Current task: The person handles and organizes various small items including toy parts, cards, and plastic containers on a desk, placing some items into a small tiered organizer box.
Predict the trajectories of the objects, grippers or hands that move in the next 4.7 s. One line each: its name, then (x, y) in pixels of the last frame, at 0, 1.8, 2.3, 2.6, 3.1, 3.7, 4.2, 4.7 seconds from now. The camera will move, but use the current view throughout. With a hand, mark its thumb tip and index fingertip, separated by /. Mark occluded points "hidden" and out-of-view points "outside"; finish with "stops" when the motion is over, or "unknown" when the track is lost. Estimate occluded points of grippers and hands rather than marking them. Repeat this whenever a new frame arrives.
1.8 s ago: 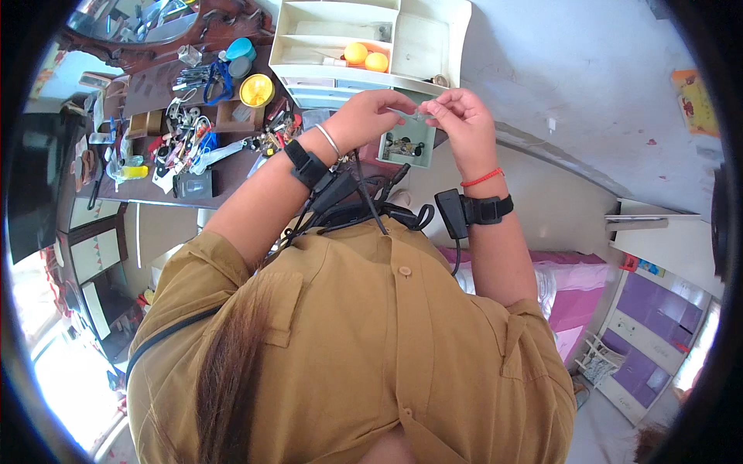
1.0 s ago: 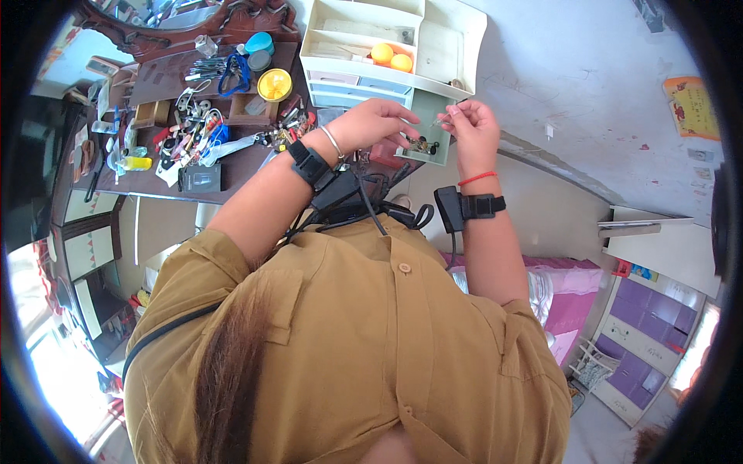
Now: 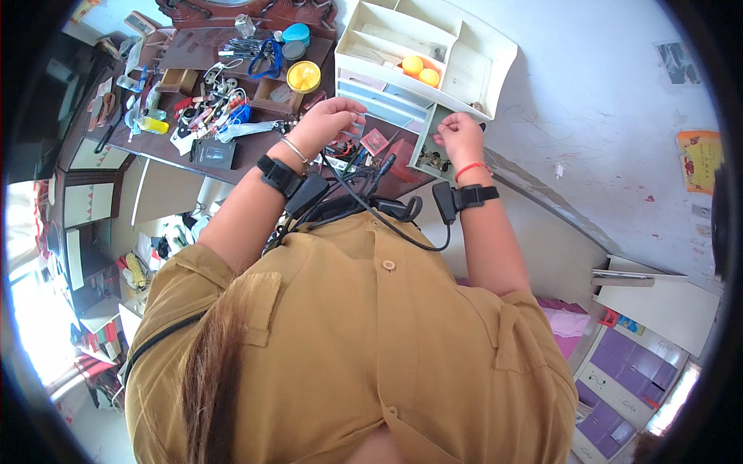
small silver earring: hidden hidden hidden (301, 132) (360, 106) (433, 134) (436, 136) hidden
left hand: (353, 117)/(363, 113) (290, 137)/(288, 135) (300, 142)/(296, 136) (298, 137)/(297, 132) (350, 107)/(359, 106) (430, 134)/(430, 145) (429, 134)/(431, 138) (425, 141)/(426, 139)
right hand: (441, 126)/(443, 125) (476, 186)/(478, 188) (475, 210)/(477, 211) (477, 200)/(479, 200) (437, 138)/(437, 132) (441, 139)/(440, 130) (451, 133)/(451, 130) (448, 143)/(451, 143)

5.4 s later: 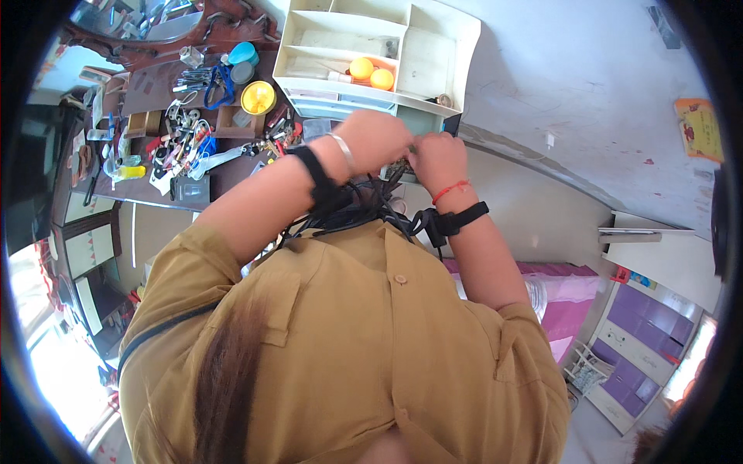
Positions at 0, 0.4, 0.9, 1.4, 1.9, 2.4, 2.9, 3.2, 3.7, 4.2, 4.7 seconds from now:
small black clip with metal fitting: hidden hidden (236, 155) (236, 155) (236, 155) (239, 157) (220, 157) (276, 154) (398, 140) (420, 149) (402, 151)
left hand: (398, 149)/(391, 149) (200, 430)/(218, 430) (171, 435)/(179, 434) (223, 156)/(218, 154) (257, 158)/(255, 151) (254, 158)/(253, 156) (248, 143)/(252, 143) (310, 126)/(323, 127) (395, 140)/(398, 145) (399, 133)/(404, 155) (400, 157)/(397, 158)
right hand: (417, 153)/(421, 151) (427, 150)/(428, 140) (408, 156)/(408, 146) (428, 175)/(430, 167) (434, 187)/(437, 179) (439, 179)/(441, 173) (434, 173)/(435, 166) (403, 146)/(399, 135) (411, 136)/(411, 131) (424, 143)/(420, 139) (418, 138)/(413, 138)

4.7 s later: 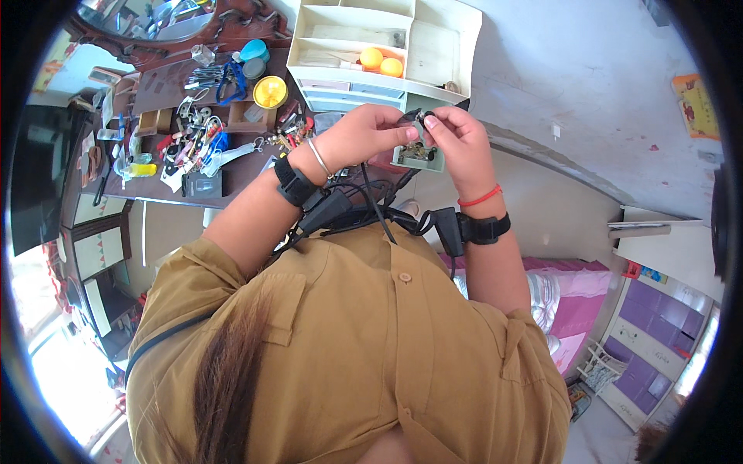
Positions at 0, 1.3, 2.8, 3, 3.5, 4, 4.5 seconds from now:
small black clip with metal fitting: (418, 117) (307, 128) (466, 140) (465, 134) (434, 109) (347, 109) (360, 112)
small pale blue organizer drawer: (377, 90) (377, 90) (377, 92) (377, 94) (372, 111) (366, 112) (363, 110)
left hand: (413, 139)/(409, 142) (343, 140)/(346, 136) (375, 86)/(379, 90) (373, 90)/(376, 98) (365, 125)/(367, 129) (364, 131)/(374, 134) (368, 131)/(381, 135)
right hand: (429, 120)/(425, 121) (379, 129)/(379, 122) (470, 153)/(478, 146) (473, 147)/(479, 140) (446, 122)/(449, 114) (374, 107)/(375, 106) (375, 123)/(382, 114)

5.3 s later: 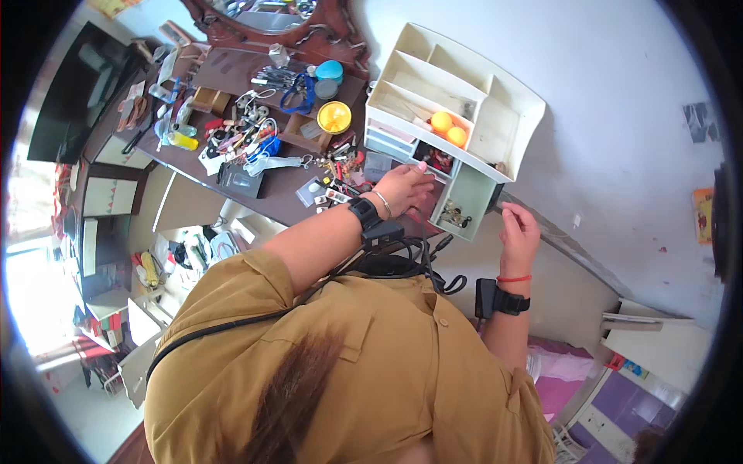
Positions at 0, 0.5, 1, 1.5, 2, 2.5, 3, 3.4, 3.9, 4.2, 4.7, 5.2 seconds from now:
small round yellow toy part: hidden hidden hidden (320, 170) (320, 170) (320, 170) (320, 170) (323, 166) (327, 159) (368, 169) (431, 213) (453, 224)
left hand: (423, 163)/(426, 173) (422, 145)/(429, 151) (351, 154)/(355, 157) (321, 176)/(319, 175) (333, 171)/(331, 166) (329, 168)/(328, 167) (325, 174)/(326, 170) (324, 174)/(326, 171) (323, 158)/(325, 159) (366, 158)/(370, 157) (433, 191)/(437, 188) (443, 213)/(444, 213)
right hand: (507, 210)/(504, 205) (523, 252)/(522, 248) (505, 229)/(503, 225) unknown

